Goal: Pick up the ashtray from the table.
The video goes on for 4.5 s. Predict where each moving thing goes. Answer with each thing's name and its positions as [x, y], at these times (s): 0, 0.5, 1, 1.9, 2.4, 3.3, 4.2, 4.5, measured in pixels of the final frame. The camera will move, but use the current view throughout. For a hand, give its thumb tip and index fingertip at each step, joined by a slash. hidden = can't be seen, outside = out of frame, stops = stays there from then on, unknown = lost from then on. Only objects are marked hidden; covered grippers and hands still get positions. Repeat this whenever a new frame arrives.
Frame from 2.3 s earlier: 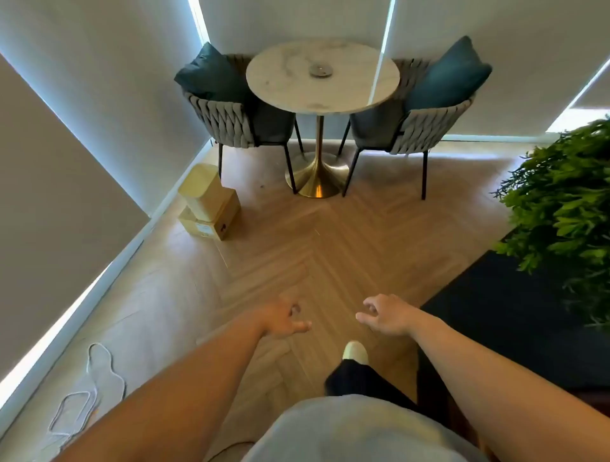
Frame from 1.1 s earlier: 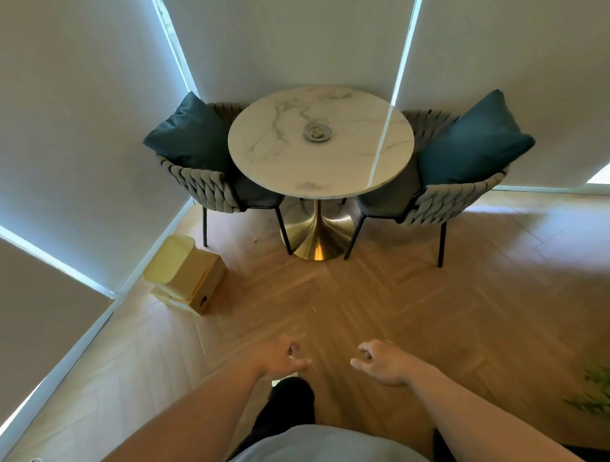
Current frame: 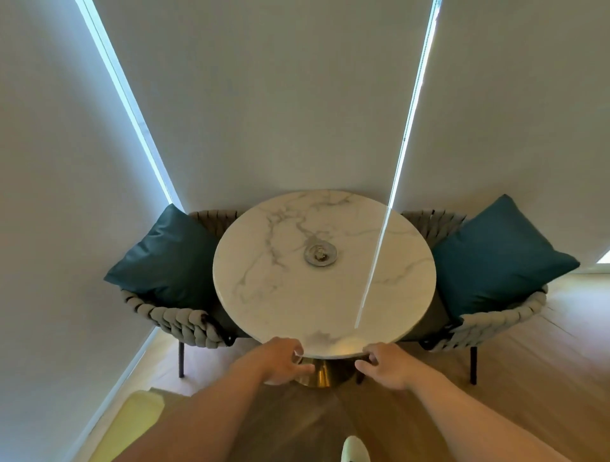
round metal ashtray: [320, 253] [320, 253] [320, 253] [320, 253] [321, 253] [318, 253] [301, 284] [296, 298]
left hand: [314, 367]/[303, 353] [329, 253]/[317, 247] [318, 188]/[308, 184] [305, 254]/[300, 240] [315, 268]/[308, 246] [314, 265]/[306, 248] [295, 303]/[288, 275] [289, 320]/[283, 289]
right hand: [355, 361]/[363, 350] [360, 249]/[366, 243] [346, 189]/[353, 183] [330, 252]/[336, 249] [331, 268]/[334, 245] [324, 267]/[328, 248] [309, 306]/[313, 276] [301, 320]/[308, 288]

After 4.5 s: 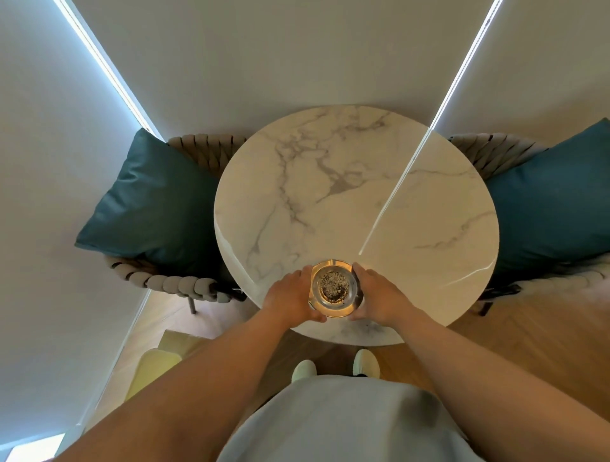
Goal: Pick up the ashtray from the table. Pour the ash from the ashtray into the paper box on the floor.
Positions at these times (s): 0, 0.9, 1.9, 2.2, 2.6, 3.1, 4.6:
round metal ashtray: [335, 288] [325, 304] [256, 385] [183, 432] outside outside [137, 393]
left hand: [328, 320]/[315, 273] [316, 337]/[308, 288] [276, 420]/[231, 385] outside/[153, 443] outside outside [143, 417]/[105, 414]
right hand: [343, 319]/[349, 271] [332, 338]/[343, 286] [288, 402]/[252, 348] [217, 440]/[176, 411] outside/[70, 448] [69, 433]/[39, 430] [148, 379]/[148, 377]

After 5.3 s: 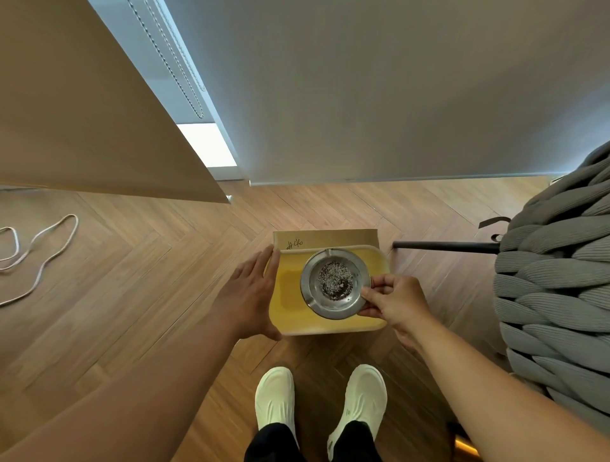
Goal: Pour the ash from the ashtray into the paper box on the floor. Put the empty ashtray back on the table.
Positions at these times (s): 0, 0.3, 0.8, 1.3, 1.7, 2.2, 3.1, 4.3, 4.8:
round metal ashtray: [335, 284] [338, 273] [326, 285] [328, 286] [329, 287] [341, 281] [338, 276] [340, 313] [310, 457]
left hand: [290, 335]/[276, 242] [289, 334]/[277, 243] [289, 335]/[277, 243] [287, 335]/[276, 243] [287, 334]/[276, 243] [296, 323]/[277, 240] [318, 308]/[312, 248] [324, 372]/[299, 281] outside/[235, 401]
right hand: [360, 291]/[362, 287] [361, 283]/[363, 282] [360, 303]/[352, 296] [362, 306]/[354, 295] [364, 308]/[356, 296] [366, 298]/[361, 293] [363, 291]/[365, 282] [370, 359]/[364, 278] outside/[357, 379]

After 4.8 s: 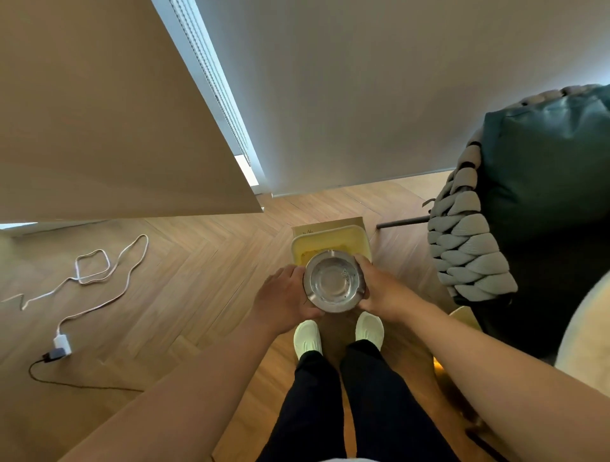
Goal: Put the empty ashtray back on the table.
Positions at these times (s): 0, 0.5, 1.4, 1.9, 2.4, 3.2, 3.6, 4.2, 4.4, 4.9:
round metal ashtray: [334, 281] [350, 313] outside outside outside outside outside outside outside outside
left hand: [326, 311]/[308, 272] [333, 355]/[317, 293] outside outside outside outside outside outside outside outside
right hand: [352, 304]/[345, 260] [366, 345]/[367, 288] outside outside outside outside outside outside outside outside

